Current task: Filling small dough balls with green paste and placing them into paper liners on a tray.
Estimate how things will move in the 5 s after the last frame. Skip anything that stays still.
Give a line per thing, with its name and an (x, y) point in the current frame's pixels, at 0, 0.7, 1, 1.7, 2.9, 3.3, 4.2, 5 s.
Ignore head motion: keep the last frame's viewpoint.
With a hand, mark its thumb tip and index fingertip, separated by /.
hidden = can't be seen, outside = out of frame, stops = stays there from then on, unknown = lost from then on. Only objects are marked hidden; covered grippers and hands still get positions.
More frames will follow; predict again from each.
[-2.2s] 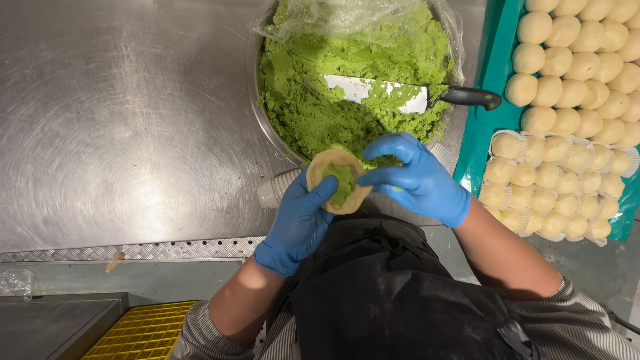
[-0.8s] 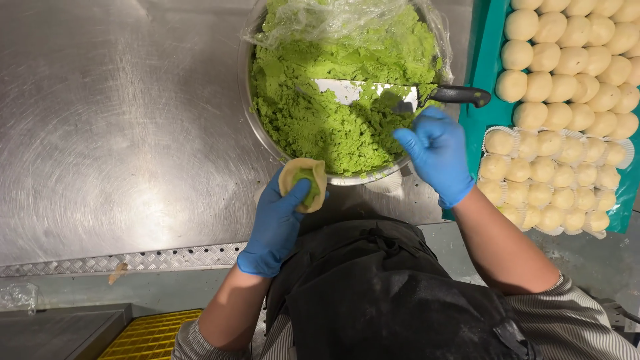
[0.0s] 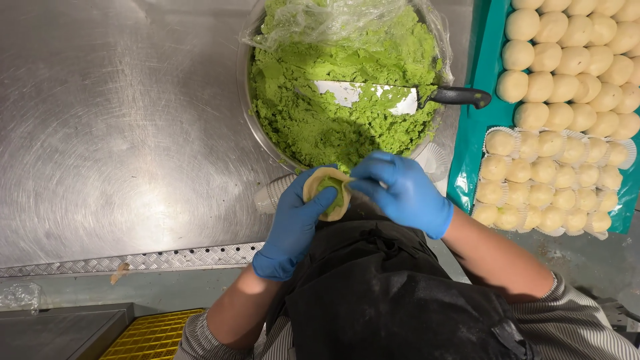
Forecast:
dough ball with green filling: (327, 194) (362, 199) (385, 216) (514, 259) (560, 255) (576, 282) (583, 295) (586, 296)
left hand: (333, 190)/(339, 174) (360, 196)/(374, 171) (393, 210)/(402, 192) (519, 256)/(527, 241) (567, 262)/(569, 234) (581, 282)/(590, 254) (582, 293)/(594, 267) (594, 298)/(597, 265)
right hand: (354, 192)/(355, 181) (385, 187)/(382, 177) (408, 224)/(409, 208) (523, 273)/(535, 256) (569, 266)/(573, 248) (581, 288)/(581, 268) (591, 308)/(598, 284) (586, 306)/(595, 285)

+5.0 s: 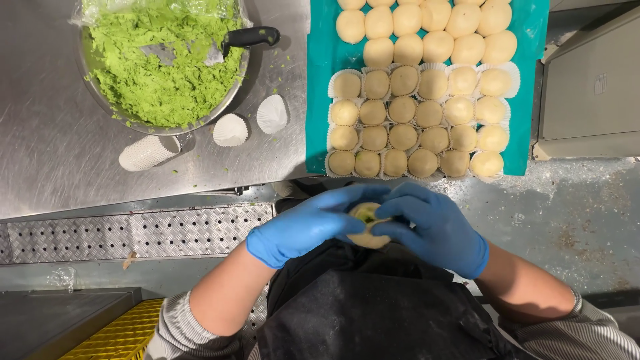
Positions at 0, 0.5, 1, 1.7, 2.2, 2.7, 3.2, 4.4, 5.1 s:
dough ball with green filling: (369, 225) (365, 223) (366, 226) (367, 208) (369, 209) (371, 212) (373, 207) (295, 214) (298, 164)
left hand: (361, 223)/(388, 193) (330, 171)/(397, 168) (328, 169)/(403, 162) (329, 154)/(406, 168) (335, 156)/(409, 173) (335, 156)/(408, 170) (341, 161)/(400, 165) (222, 163)/(307, 127) (147, 166)/(140, 179)
right hand: (376, 237)/(380, 214) (370, 247)/(380, 224) (364, 241)/(381, 224) (359, 232)/(368, 200) (361, 233)/(372, 204) (366, 229)/(377, 207) (372, 213)/(378, 189) (280, 236)/(279, 203) (283, 128)/(294, 120)

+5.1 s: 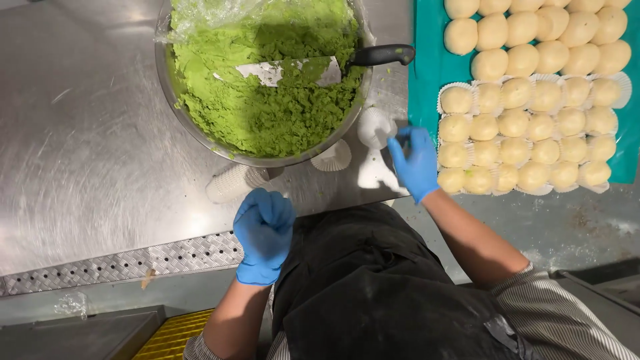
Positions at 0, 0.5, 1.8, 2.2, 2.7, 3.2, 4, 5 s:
dough ball with green filling: (447, 188) (403, 157) (455, 172) (491, 166) (475, 67) stops
pale dough ball: (489, 65) (489, 65) (489, 65) (489, 65) (489, 65) (489, 65) (486, 82) (508, 178)
white paper liner: (376, 128) (381, 143) (441, 169) (489, 166) (468, 67) stops
left hand: (266, 202)/(262, 219) (333, 191)/(326, 165) (405, 157)/(428, 146) (436, 161)/(443, 144) (380, 189)/(390, 172) (385, 185)/(402, 174) (402, 172)/(416, 162) (475, 192)/(463, 161)
right hand: (385, 144)/(395, 134) (398, 142)/(407, 142) (437, 179)/(438, 152) (465, 174)/(462, 132) (458, 71)/(462, 54) (482, 72)/(478, 58) (481, 93)/(486, 72) (506, 181)/(507, 156)

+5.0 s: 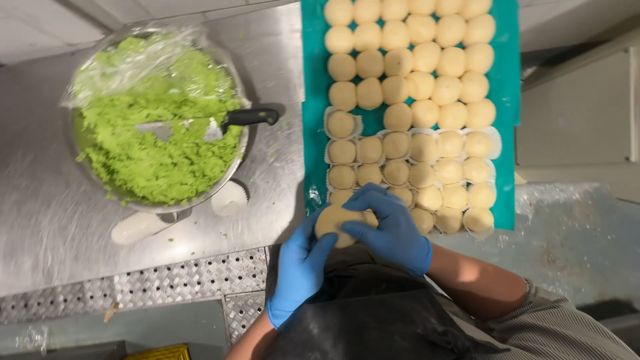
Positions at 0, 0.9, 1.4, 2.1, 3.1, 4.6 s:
pale dough ball: (339, 226) (364, 235) (363, 233) (365, 236) (365, 237) (281, 246)
left hand: (332, 237)/(326, 208) (333, 245)/(331, 223) (331, 239)/(330, 226) (338, 243)/(333, 222) (336, 241)/(338, 226) (298, 252)/(292, 233)
right hand: (346, 227)/(350, 205) (356, 241)/(355, 216) (353, 248)/(352, 210) (358, 239)/(354, 220) (359, 246)/(357, 218) (323, 235)/(322, 226)

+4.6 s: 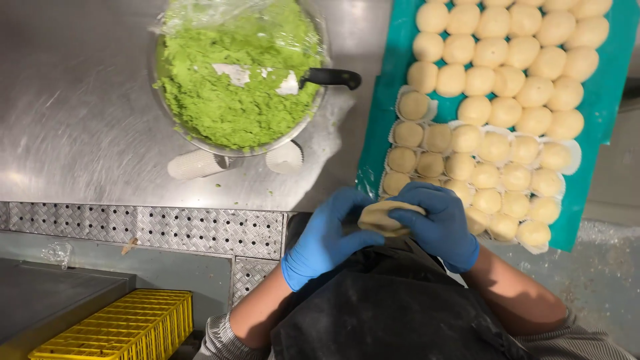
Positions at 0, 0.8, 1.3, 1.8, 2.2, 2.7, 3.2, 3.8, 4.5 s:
pale dough ball: (390, 218) (202, 186) (202, 175) (205, 168) (209, 171) (207, 167) (184, 175) stops
black-handled knife: (286, 79) (286, 79) (286, 79) (333, 99) (305, 75) (247, 105) (250, 112) (236, 108) (236, 108)
left hand: (375, 228)/(371, 208) (184, 181)/(210, 171) (170, 165)/(206, 160) (175, 157)/(212, 153) (179, 157)/(216, 154) (178, 156)/(213, 151) (147, 168)/(187, 159) (138, 170)/(179, 159) (145, 167)/(182, 157)
right hand: (395, 217)/(395, 208) (333, 76)/(349, 58) (366, 104)/(378, 72) (410, 143)/(431, 124) (383, 103)/(399, 87) (318, 165)/(306, 141) (321, 145)/(328, 122) (255, 80)/(274, 79) (246, 106)/(255, 84)

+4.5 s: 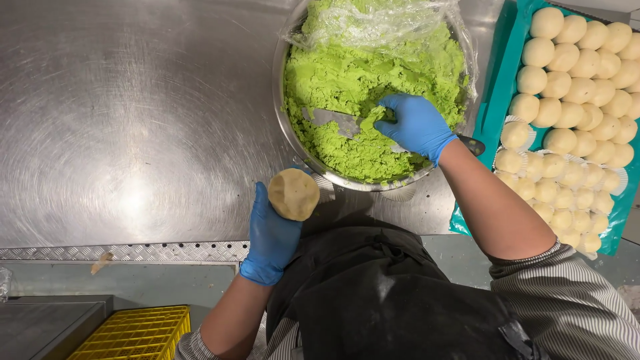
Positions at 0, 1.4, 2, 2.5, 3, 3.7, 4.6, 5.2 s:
pale dough ball: (293, 194) (303, 195) (315, 186) (357, 173) (360, 176) (339, 187) (373, 206) (416, 224)
lump of green paste: hidden hidden (393, 127) (374, 174) (370, 172) (343, 185) (375, 203) (419, 223)
left hand: (259, 188)/(289, 175) (274, 185)/(303, 174) (284, 172)/(315, 161) (352, 168)/(368, 147) (365, 174)/(374, 158) (335, 182)/(340, 160) (363, 196)/(380, 177) (427, 231)/(436, 202)
right hand: (375, 127)/(381, 104) (388, 139)/(351, 117) (394, 145)/(385, 119) (370, 193)/(363, 168) (382, 197)/(382, 167) (386, 165)/(393, 146) (406, 214)/(398, 200) (442, 221)/(436, 213)

